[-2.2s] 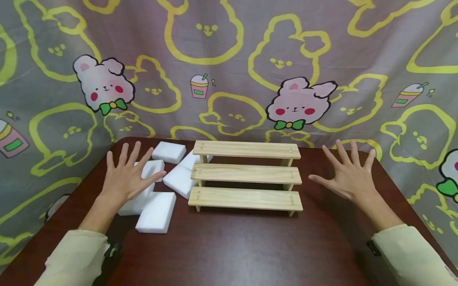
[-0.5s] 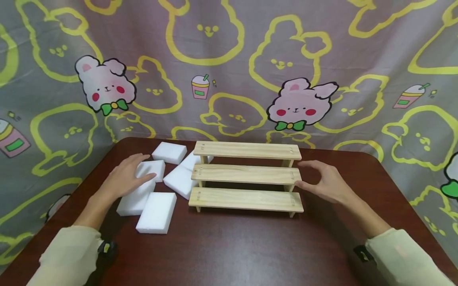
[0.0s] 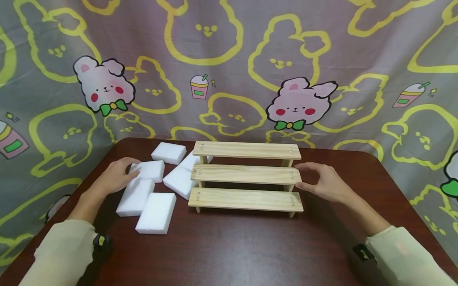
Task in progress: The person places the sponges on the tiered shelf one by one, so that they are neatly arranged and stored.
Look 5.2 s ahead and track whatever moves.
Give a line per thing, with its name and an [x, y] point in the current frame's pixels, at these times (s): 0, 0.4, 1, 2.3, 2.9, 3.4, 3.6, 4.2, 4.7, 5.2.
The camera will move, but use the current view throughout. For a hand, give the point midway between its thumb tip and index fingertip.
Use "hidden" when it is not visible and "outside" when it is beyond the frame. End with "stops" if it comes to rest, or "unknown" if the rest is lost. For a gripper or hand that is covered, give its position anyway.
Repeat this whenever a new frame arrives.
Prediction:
white rectangular sponge: [147, 170] [147, 170] [146, 170] [145, 162] [151, 157] [156, 154] [158, 153] [161, 149] [162, 143] [169, 140]
left hand: [137, 168] [132, 172] [134, 172] [137, 163] [143, 156] [148, 153] [149, 152] [150, 148] [151, 144] [158, 144]

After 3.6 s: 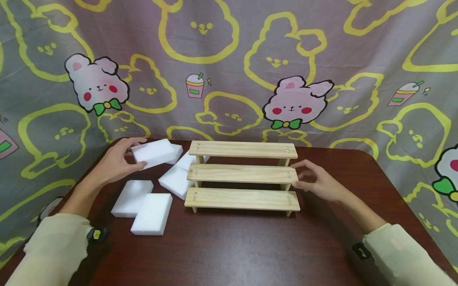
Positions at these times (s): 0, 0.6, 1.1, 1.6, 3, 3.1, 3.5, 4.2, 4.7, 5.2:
white rectangular sponge: [153, 153] [156, 149] [158, 143] [165, 140] [187, 142] [189, 142] [195, 143] [204, 141] [212, 139] [219, 141]
left hand: [145, 152] [146, 148] [146, 144] [153, 144] [175, 146] [177, 146] [183, 145] [193, 145] [202, 142] [209, 144]

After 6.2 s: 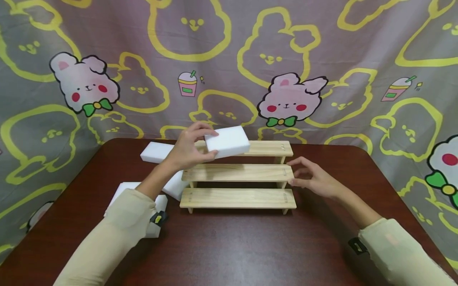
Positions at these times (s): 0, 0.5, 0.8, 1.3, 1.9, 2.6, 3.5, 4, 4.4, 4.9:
white rectangular sponge: [227, 142] [237, 144] [242, 146] [251, 146] [256, 144] [262, 141] stops
left hand: [217, 145] [227, 147] [232, 149] [241, 148] [245, 146] [252, 142] [252, 143] [246, 142] [235, 141] [214, 144]

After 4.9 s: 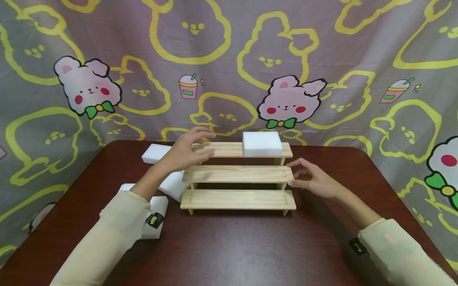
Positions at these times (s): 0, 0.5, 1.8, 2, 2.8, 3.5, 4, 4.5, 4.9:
white rectangular sponge: [126, 188] [126, 188] [126, 188] [124, 203] [138, 183] [144, 178] [139, 174] [131, 169] [134, 162]
left hand: [214, 145] [185, 148] [134, 184] [132, 185] [137, 177] [140, 177] [130, 173] [124, 171] [126, 162]

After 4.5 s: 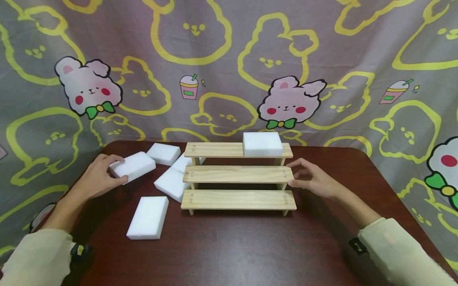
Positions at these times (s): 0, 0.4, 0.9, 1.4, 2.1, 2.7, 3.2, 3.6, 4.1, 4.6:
white rectangular sponge: [133, 167] [137, 159] [151, 154] [160, 148] [176, 148] [190, 145] [202, 145] [209, 143] [212, 141] [217, 143]
left hand: [124, 171] [126, 162] [138, 157] [146, 151] [162, 148] [177, 148] [188, 148] [196, 144] [200, 142] [203, 143]

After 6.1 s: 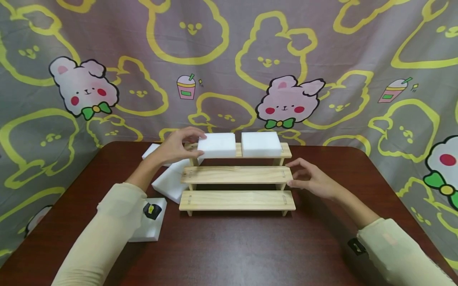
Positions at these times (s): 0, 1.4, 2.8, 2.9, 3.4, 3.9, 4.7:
white rectangular sponge: [150, 224] [150, 224] [150, 224] [144, 221] [140, 217] [137, 206] [136, 199]
left hand: [204, 146] [180, 153] [154, 197] [152, 200] [146, 200] [132, 193] [128, 196]

